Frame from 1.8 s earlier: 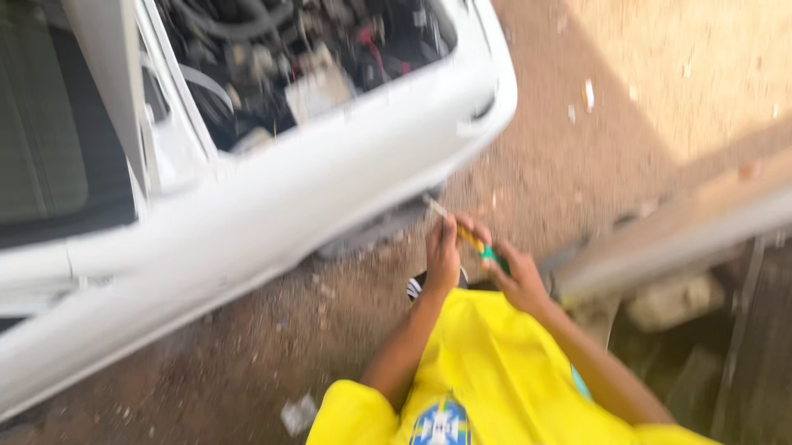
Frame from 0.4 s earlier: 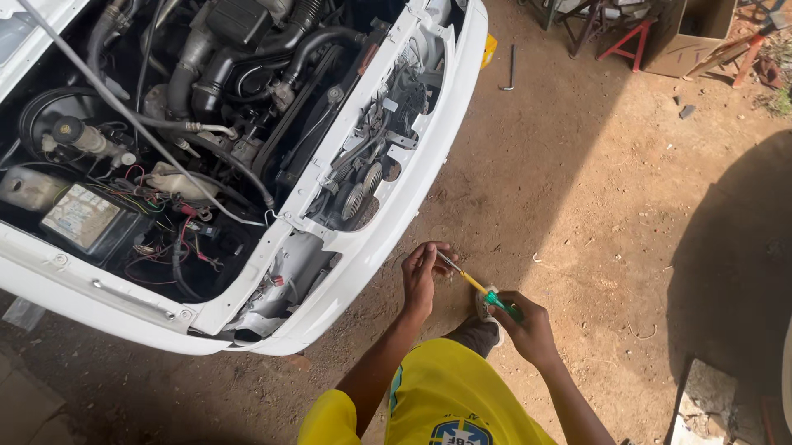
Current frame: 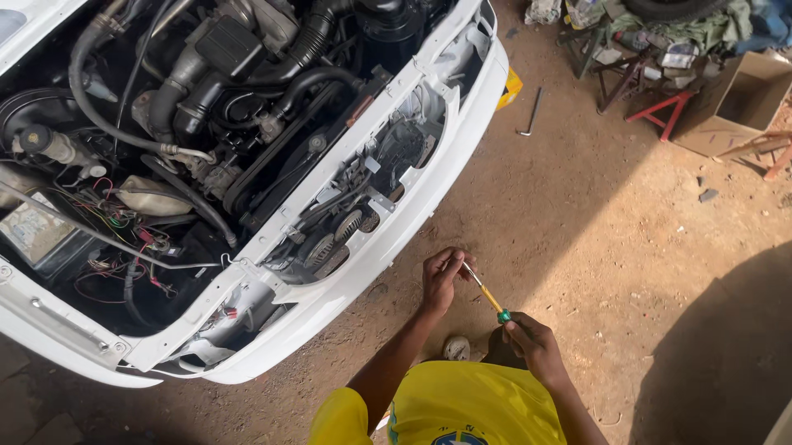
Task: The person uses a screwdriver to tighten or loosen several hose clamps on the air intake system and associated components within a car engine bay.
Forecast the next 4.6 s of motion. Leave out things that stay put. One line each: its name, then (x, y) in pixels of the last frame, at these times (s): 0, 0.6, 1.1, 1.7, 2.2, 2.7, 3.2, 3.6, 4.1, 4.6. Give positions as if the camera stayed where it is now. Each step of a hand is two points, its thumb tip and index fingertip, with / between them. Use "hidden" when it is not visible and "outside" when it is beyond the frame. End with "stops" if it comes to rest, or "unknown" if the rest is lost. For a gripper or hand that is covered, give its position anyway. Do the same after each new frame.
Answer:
green and yellow screwdriver: (494, 304) (566, 190) (565, 116) (542, 17) (528, 22) (529, 24) stops
left hand: (459, 253)/(471, 259) (496, 190)/(491, 188) (503, 127)/(497, 123) (514, 75)/(506, 67) (528, 79)/(525, 71) (524, 50)/(506, 38) (530, 42)/(524, 36) (530, 42)/(520, 30) (536, 41)/(531, 24) (535, 47)/(529, 27)
right hand: (508, 322)/(500, 323) (589, 193)/(587, 184) (590, 116)/(591, 103) (564, 13)/(558, 5) (548, 13)/(540, 8) (551, 14)/(540, 9) (553, 10)/(545, 5) (554, 6)/(552, 1) (551, 13)/(559, 0) (556, 4)/outside

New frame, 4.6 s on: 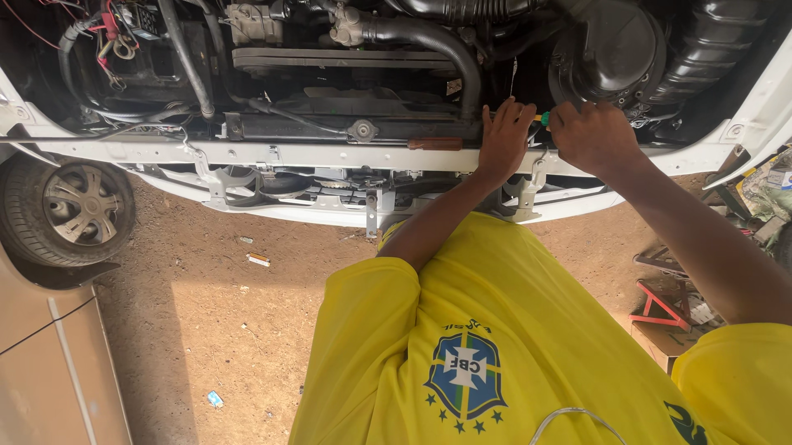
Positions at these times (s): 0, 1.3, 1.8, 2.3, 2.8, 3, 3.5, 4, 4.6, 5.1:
green and yellow screwdriver: (533, 119) (542, 126) (539, 124) (470, 132) (350, 17) outside outside outside outside outside
left hand: (521, 132)/(532, 109) (546, 129)/(543, 127) (546, 130)/(542, 123) (452, 148)/(452, 134) (339, 52)/(338, 41) (340, 22)/(342, 8) (348, 8)/(352, 1) (351, 12)/(358, 7) (360, 4)/outside (363, 2)/(361, 4)
right hand: (566, 126)/(569, 119) (565, 136)/(575, 128) (553, 136)/(571, 130) (489, 139)/(493, 116) (349, 12)/outside outside outside outside outside outside

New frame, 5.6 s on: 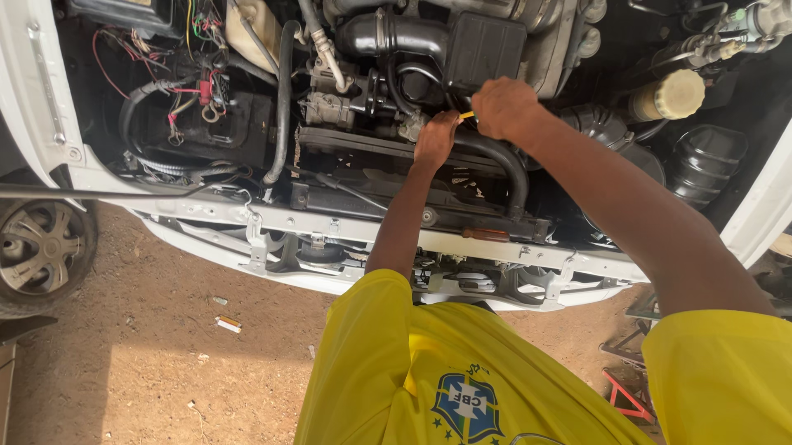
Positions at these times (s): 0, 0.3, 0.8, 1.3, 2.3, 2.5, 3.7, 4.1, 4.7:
green and yellow screwdriver: (469, 114) (461, 117) (453, 119) (451, 115) (461, 119) (454, 122) (468, 117) (467, 119) (458, 114)
right hand: (493, 124)/(498, 121) (481, 121)/(491, 118) (471, 120)/(480, 118) (466, 120)/(476, 113) (474, 124)/(483, 120) (479, 118)/(483, 110) (470, 117)/(493, 116) (473, 117)/(485, 111) (480, 116)/(484, 111)

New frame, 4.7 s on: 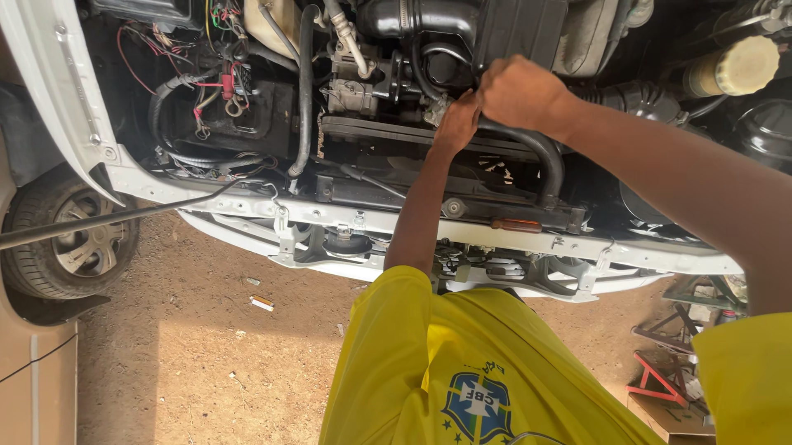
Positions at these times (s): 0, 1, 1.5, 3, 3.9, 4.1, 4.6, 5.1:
green and yellow screwdriver: (480, 94) (487, 114) (525, 177) (573, 42) (576, 45) (571, 44) (566, 40) (557, 45)
left hand: (479, 105)/(482, 103) (476, 115)/(477, 108) (484, 154)/(487, 150) (564, 14)/(569, 13) (569, 16)/(572, 16) (564, 18)/(567, 19) (560, 19)/(567, 17) (561, 9)/(568, 14)
right hand: (505, 97)/(510, 91) (510, 122)/(520, 127) (544, 192)/(554, 184) (584, 64)/(574, 72) (587, 67)/(574, 71) (584, 69)/(571, 73) (573, 63)/(564, 83) (568, 64)/(553, 88)

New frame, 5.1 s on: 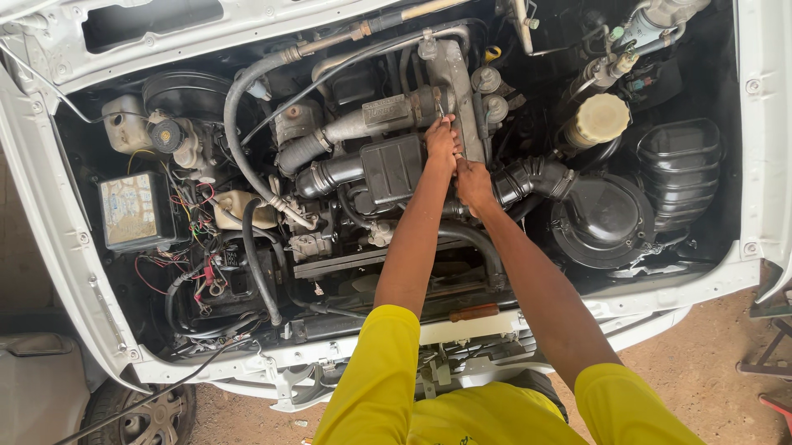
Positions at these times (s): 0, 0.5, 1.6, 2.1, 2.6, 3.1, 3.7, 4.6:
right hand: (460, 157)/(457, 179) (456, 157)/(452, 172) (447, 160)/(447, 166) (454, 160)/(447, 160) (463, 156)/(455, 156) (459, 159)/(450, 163) (458, 161)/(453, 164) (451, 166)/(454, 158)

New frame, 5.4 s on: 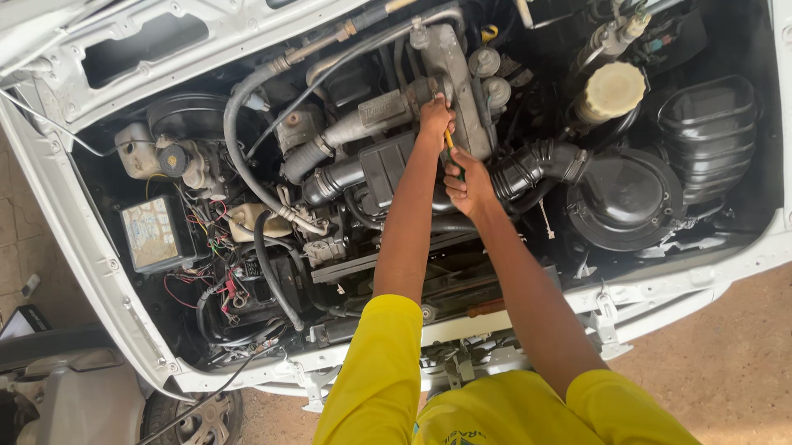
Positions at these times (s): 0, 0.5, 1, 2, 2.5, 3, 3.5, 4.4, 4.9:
green and yellow screwdriver: (449, 141) (450, 139) (449, 135) (441, 135) (452, 139) (453, 142) (448, 143) (449, 151) (438, 153)
left hand: (438, 92)/(448, 106) (438, 94)/(453, 101) (435, 93)/(453, 107) (437, 97)/(440, 108) (440, 97)/(454, 106) (438, 97)/(455, 110) (437, 96)/(446, 110) (442, 100)/(452, 105) (431, 112)/(420, 101)
right hand: (454, 149)/(451, 152) (456, 141)/(446, 138) (452, 153)/(457, 132) (450, 149)/(453, 139) (460, 145)/(451, 138) (463, 144)/(454, 148) (455, 155)/(448, 146) (452, 158)/(445, 157) (444, 158)/(436, 162)

